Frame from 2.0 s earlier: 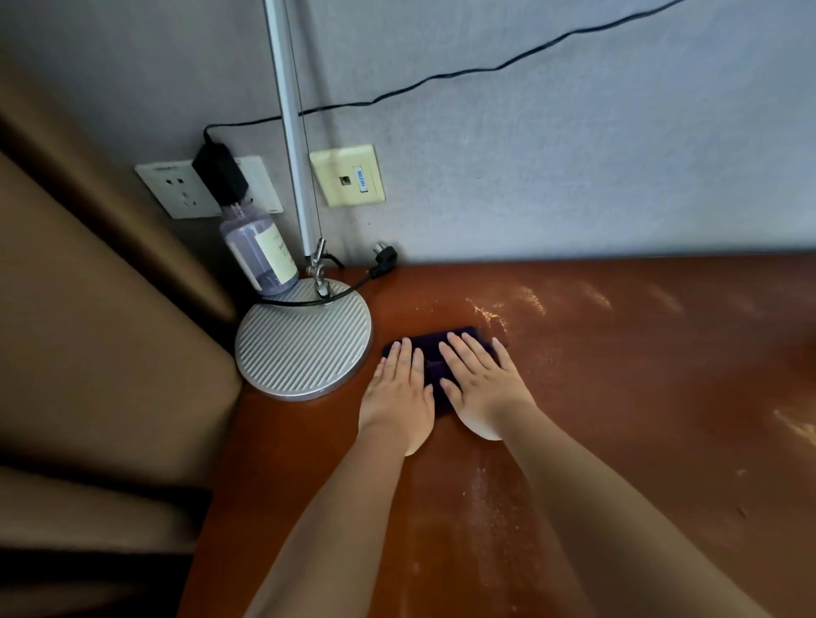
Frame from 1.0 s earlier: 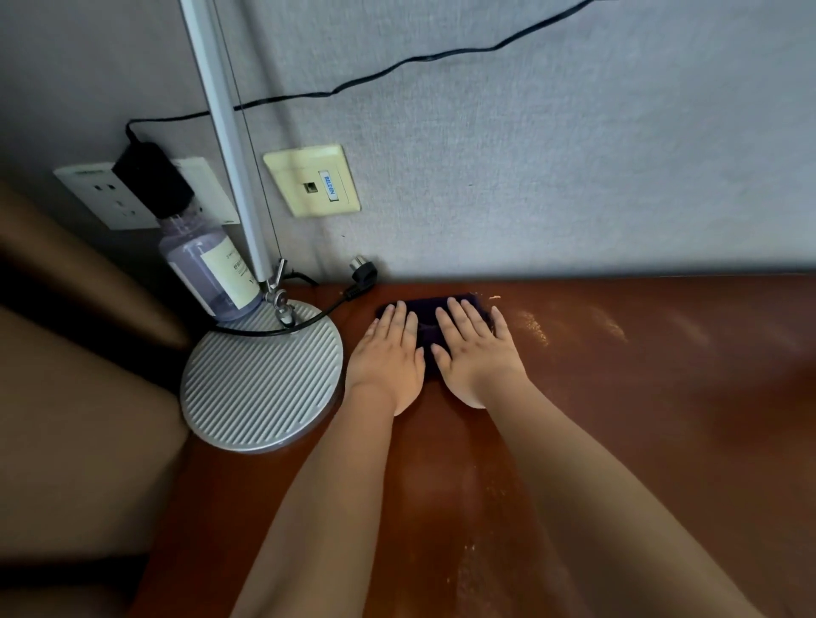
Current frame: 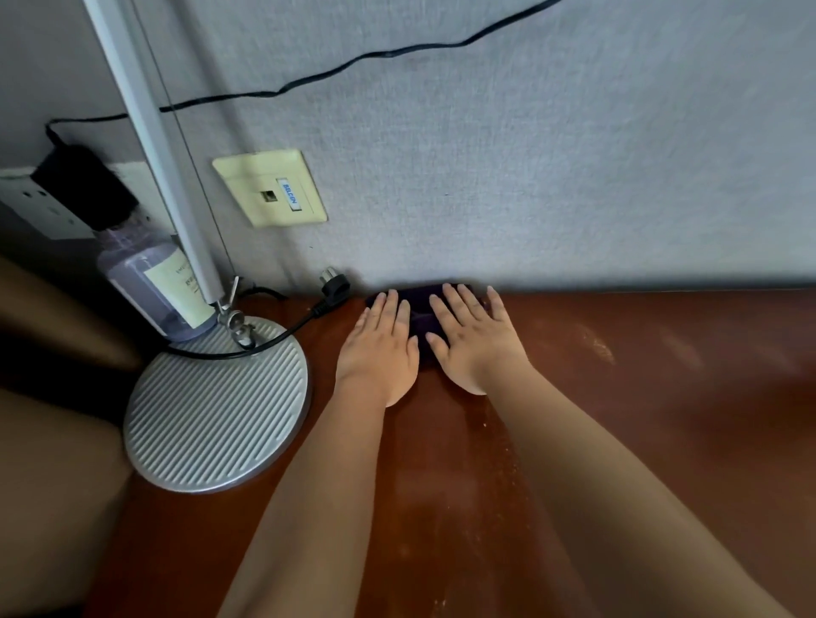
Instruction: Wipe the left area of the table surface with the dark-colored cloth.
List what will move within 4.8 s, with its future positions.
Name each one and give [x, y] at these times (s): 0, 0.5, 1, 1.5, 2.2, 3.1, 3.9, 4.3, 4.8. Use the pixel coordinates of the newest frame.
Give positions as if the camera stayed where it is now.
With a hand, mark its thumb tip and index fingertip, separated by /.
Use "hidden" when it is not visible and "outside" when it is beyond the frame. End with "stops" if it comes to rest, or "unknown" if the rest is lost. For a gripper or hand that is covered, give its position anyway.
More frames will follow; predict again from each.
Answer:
dark purple folded cloth: [422, 326] [445, 418] [429, 386] [457, 324] [481, 419] [500, 352] [484, 386] [480, 323] [483, 415]
left hand: [412, 329]/[400, 291] [430, 422]/[421, 371] [420, 394]/[406, 347] [449, 327]/[435, 289] [472, 428]/[459, 373] [489, 358]/[478, 314] [476, 393]/[465, 346] [472, 325]/[461, 286] [471, 422]/[460, 371]
right hand: [429, 327]/[434, 288] [447, 424]/[463, 371] [435, 388]/[439, 339] [464, 324]/[471, 284] [487, 420]/[500, 367] [508, 356]/[524, 313] [491, 390]/[504, 341] [487, 324]/[499, 285] [490, 421]/[502, 369]

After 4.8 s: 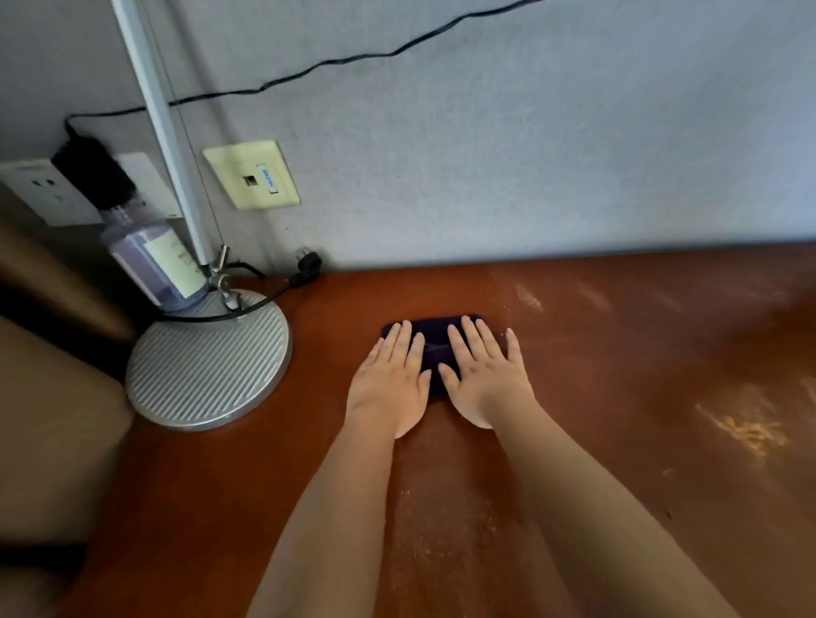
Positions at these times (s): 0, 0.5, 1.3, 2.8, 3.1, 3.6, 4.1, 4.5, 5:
dark purple folded cloth: [437, 357] [435, 389] [426, 309] [423, 296] [426, 340] [429, 496] [424, 394] [422, 384] [431, 568]
left hand: [427, 361]/[417, 323] [425, 393]/[417, 349] [417, 312]/[408, 279] [414, 298]/[406, 268] [416, 345]/[406, 311] [419, 507]/[407, 445] [415, 399]/[408, 355] [412, 394]/[403, 352] [420, 583]/[410, 508]
right hand: [442, 359]/[452, 320] [441, 392]/[453, 349] [432, 309]/[441, 277] [428, 295]/[436, 266] [432, 340]/[440, 305] [438, 503]/[450, 441] [431, 395]/[440, 352] [429, 388]/[438, 345] [443, 579]/[458, 504]

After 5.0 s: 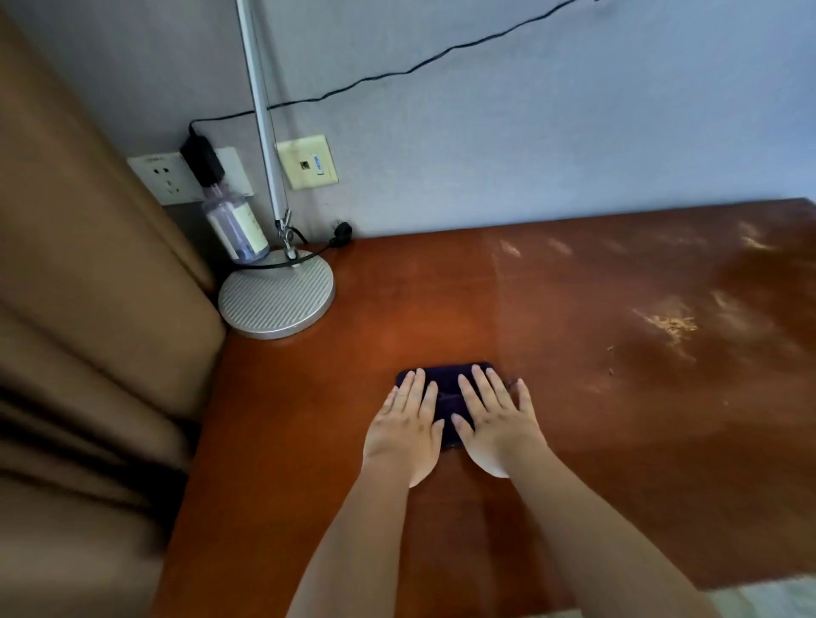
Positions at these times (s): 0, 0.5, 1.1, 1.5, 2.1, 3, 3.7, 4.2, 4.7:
dark purple folded cloth: [446, 405] [444, 376] [441, 347] [447, 418] [451, 443] [454, 455] [454, 420] [461, 433] [492, 494]
left hand: [439, 411]/[430, 371] [438, 380]/[429, 344] [433, 350]/[425, 318] [438, 426]/[427, 383] [423, 481]/[429, 447] [434, 488]/[416, 478] [451, 412]/[436, 373] [455, 426]/[437, 383] [494, 507]/[474, 441]
right hand: [454, 408]/[463, 369] [450, 377]/[457, 342] [447, 349]/[454, 319] [454, 427]/[460, 385] [496, 458]/[468, 427] [494, 464]/[514, 486] [459, 412]/[456, 392] [476, 437]/[457, 385] [502, 487]/[503, 477]

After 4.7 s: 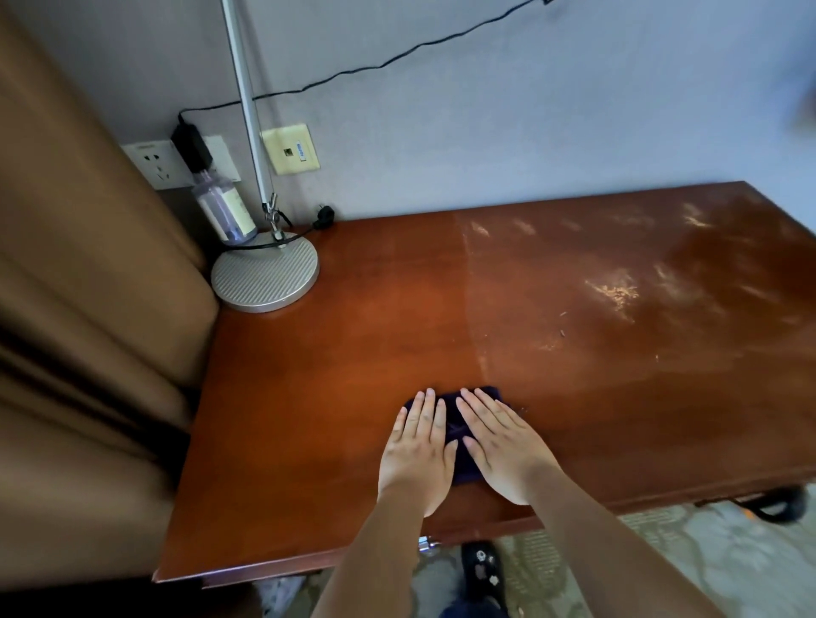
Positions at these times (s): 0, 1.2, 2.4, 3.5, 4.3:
dark purple folded cloth: [456, 435] [483, 365] [479, 268] [472, 243] [472, 248]
left hand: [455, 439]/[441, 391] [480, 362]/[467, 329] [474, 264]/[462, 244] [468, 239]/[458, 220] [467, 246]/[456, 228]

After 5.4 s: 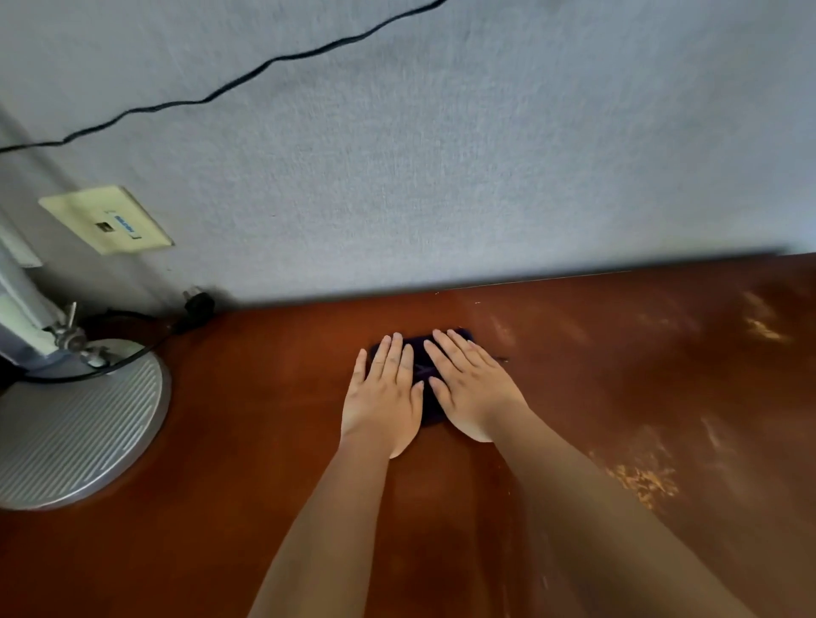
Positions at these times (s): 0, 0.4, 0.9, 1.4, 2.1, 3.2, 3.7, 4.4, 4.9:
dark purple folded cloth: [425, 376] [439, 318] [473, 373] [476, 333] [496, 400] [482, 342] [504, 469] [492, 369] [517, 518]
left hand: [419, 373]/[405, 334] [431, 311]/[416, 281] [466, 371]/[454, 331] [469, 330]/[456, 295] [490, 397]/[478, 354] [475, 340]/[463, 306] [496, 465]/[482, 412] [484, 368]/[473, 330] [510, 517]/[493, 455]
right hand: [435, 376]/[425, 332] [443, 309]/[438, 276] [478, 368]/[480, 330] [482, 326]/[480, 292] [503, 393]/[504, 351] [489, 335]/[489, 302] [512, 465]/[509, 408] [499, 364]/[496, 326] [526, 524]/[519, 449]

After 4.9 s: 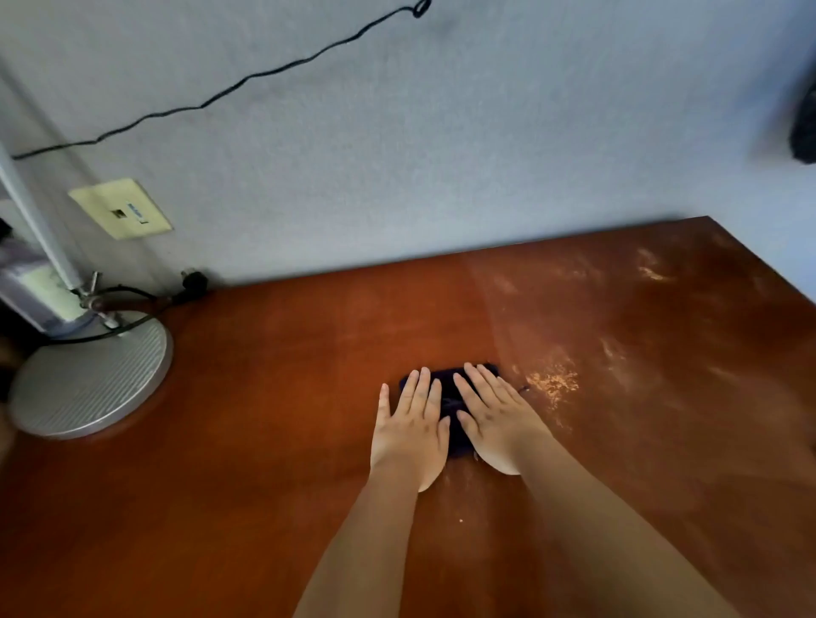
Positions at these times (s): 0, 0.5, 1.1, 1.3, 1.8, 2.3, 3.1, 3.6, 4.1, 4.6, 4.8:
dark purple folded cloth: [453, 410] [452, 384] [451, 355] [458, 393] [464, 471] [468, 468] [468, 524] [458, 515] [454, 510] [483, 598] [484, 589]
left hand: [447, 409]/[435, 370] [449, 379]/[437, 344] [443, 353]/[434, 322] [449, 394]/[438, 357] [449, 477]/[450, 427] [438, 493]/[434, 475] [433, 543]/[433, 521] [443, 503]/[431, 450] [440, 522]/[428, 454] [472, 603]/[449, 517] [473, 602]/[451, 516]
right hand: [454, 403]/[455, 364] [455, 373]/[453, 340] [455, 350]/[456, 318] [462, 389]/[462, 351] [470, 460]/[468, 413] [510, 501]/[488, 460] [505, 515]/[485, 490] [463, 510]/[457, 459] [461, 493]/[458, 455] [489, 588]/[489, 552] [493, 576]/[489, 532]

